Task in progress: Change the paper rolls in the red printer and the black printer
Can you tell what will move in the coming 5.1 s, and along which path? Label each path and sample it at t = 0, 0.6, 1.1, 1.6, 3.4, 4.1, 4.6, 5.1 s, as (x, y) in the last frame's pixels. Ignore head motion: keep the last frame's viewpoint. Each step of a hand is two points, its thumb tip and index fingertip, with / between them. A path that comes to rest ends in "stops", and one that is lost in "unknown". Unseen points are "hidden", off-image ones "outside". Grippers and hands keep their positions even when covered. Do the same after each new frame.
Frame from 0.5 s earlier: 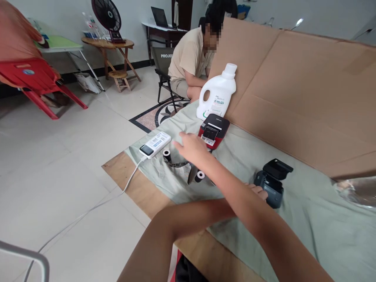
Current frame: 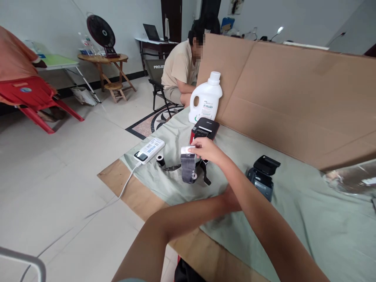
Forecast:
black printer: (261, 181) (261, 181) (261, 181) (261, 181) (259, 187) (358, 220) (365, 224) (365, 224)
black paper roll with white core: (188, 151) (275, 177) (273, 192) (267, 184) hidden hidden hidden hidden
right hand: (187, 151)/(190, 150) (285, 186)/(275, 181) (281, 197)/(272, 185) (272, 190)/(270, 186) (250, 176)/(258, 173) (350, 212)/outside (228, 157)/(233, 143) unknown

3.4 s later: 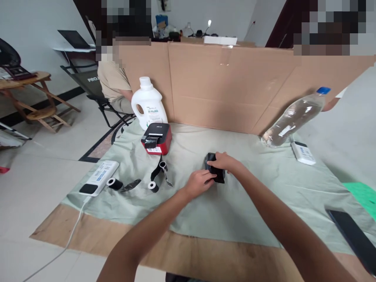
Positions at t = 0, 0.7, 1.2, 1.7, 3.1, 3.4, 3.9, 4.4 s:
black printer: (214, 168) (282, 163) (285, 164) stops
red printer with black lid: (157, 139) (157, 139) (158, 137) (159, 137) (218, 166) (219, 166) (219, 164) (218, 167)
black paper roll with white core: hidden hidden hidden hidden hidden (220, 167) (217, 159) (193, 133)
left hand: (212, 178)/(216, 176) (224, 209)/(231, 193) (152, 129)/(146, 123) (150, 133)/(151, 132) (214, 180)/(209, 168) (209, 176)/(209, 170) (207, 176)/(210, 169) (203, 174)/(210, 167)
right hand: (205, 162)/(213, 156) (277, 160)/(291, 154) (183, 152)/(186, 137) unknown

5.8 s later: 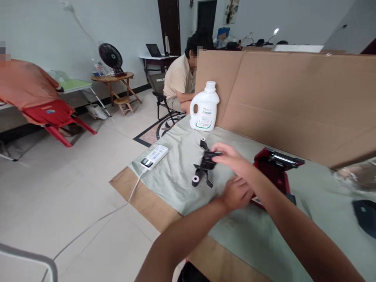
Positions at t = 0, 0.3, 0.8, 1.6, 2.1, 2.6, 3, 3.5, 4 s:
red printer with black lid: hidden (275, 184) (279, 183) (277, 186) (274, 185) (268, 187) (268, 186) (271, 186) (228, 138)
black paper roll with white core: (210, 157) (274, 172) (268, 180) hidden hidden hidden hidden hidden hidden
black paper roll with white core: (203, 143) (203, 143) (203, 143) (203, 143) (203, 143) (205, 144) (179, 166) (181, 175) (181, 175)
right hand: (212, 160)/(212, 155) (283, 177)/(281, 170) (279, 181)/(269, 175) (297, 182)/(293, 174) (290, 188)/(292, 176) (294, 192)/(287, 183) (292, 192)/(285, 184) (274, 213)/(287, 192) (230, 154)/(242, 138)

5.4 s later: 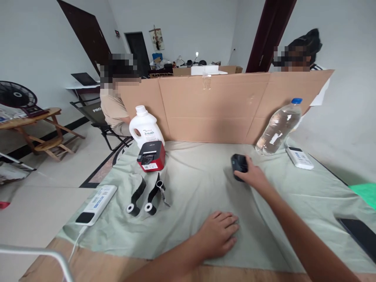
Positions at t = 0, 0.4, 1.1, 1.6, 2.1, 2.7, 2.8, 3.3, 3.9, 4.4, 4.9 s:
black printer: (239, 166) (212, 171) (213, 173) (214, 174) (215, 174) (215, 170) stops
black paper roll with white core: hidden hidden hidden hidden hidden hidden hidden hidden (212, 161) (137, 219) (136, 229)
right hand: (235, 170)/(248, 156) (205, 171)/(214, 162) (206, 168)/(210, 154) (205, 170)/(211, 155) (207, 168)/(215, 159) (213, 156)/(214, 156) (216, 164)/(216, 163) (219, 163)/(216, 161) (219, 163)/(217, 160) (135, 224)/(134, 220) (184, 173)/(190, 159)

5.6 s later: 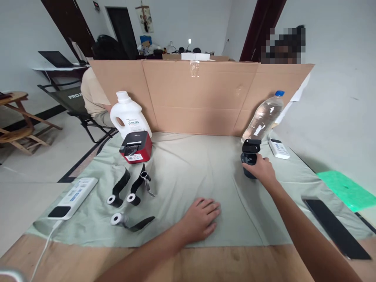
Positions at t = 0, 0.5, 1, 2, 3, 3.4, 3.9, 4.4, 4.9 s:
black printer: (250, 161) (207, 170) (201, 176) (204, 175) (202, 175) (202, 175) (201, 172) (202, 175) (200, 177)
black paper roll with white core: (133, 199) (133, 199) (133, 199) (182, 173) (201, 167) (201, 169) (201, 171) hidden hidden
left hand: (217, 226)/(221, 213) (215, 228)/(218, 220) (103, 219)/(106, 211) (191, 176)/(187, 165) (202, 168)/(204, 164) (201, 169)/(201, 168) (207, 196)/(215, 187) (210, 199)/(217, 195) (213, 202)/(218, 198)
right hand: (245, 163)/(255, 156) (201, 175)/(212, 163) (201, 165)/(212, 153) (204, 176)/(198, 168) (228, 158)/(224, 157) (226, 159)/(223, 157) (207, 159)/(204, 152) (206, 161)/(201, 153) (201, 169)/(203, 166)

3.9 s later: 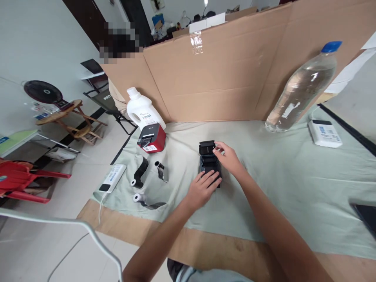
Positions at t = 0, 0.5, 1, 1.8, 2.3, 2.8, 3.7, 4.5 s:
black printer: (209, 162) (209, 166) (209, 168) (290, 151) (295, 155) stops
red printer with black lid: (152, 139) (152, 139) (152, 139) (152, 139) (152, 139) (152, 138) (208, 162) (208, 167)
left hand: (213, 187)/(222, 179) (216, 190)/(224, 187) (218, 193)/(225, 190) (233, 234)/(244, 212) (202, 194)/(208, 191) (140, 138)/(143, 139) (191, 168)/(193, 160) (193, 177)/(195, 168)
right hand: (214, 150)/(212, 142) (212, 152)/(209, 143) (209, 159)/(213, 156) (279, 147)/(293, 134) (250, 142)/(260, 128) (156, 151)/(160, 136) (212, 180)/(218, 163) (210, 184)/(221, 164)

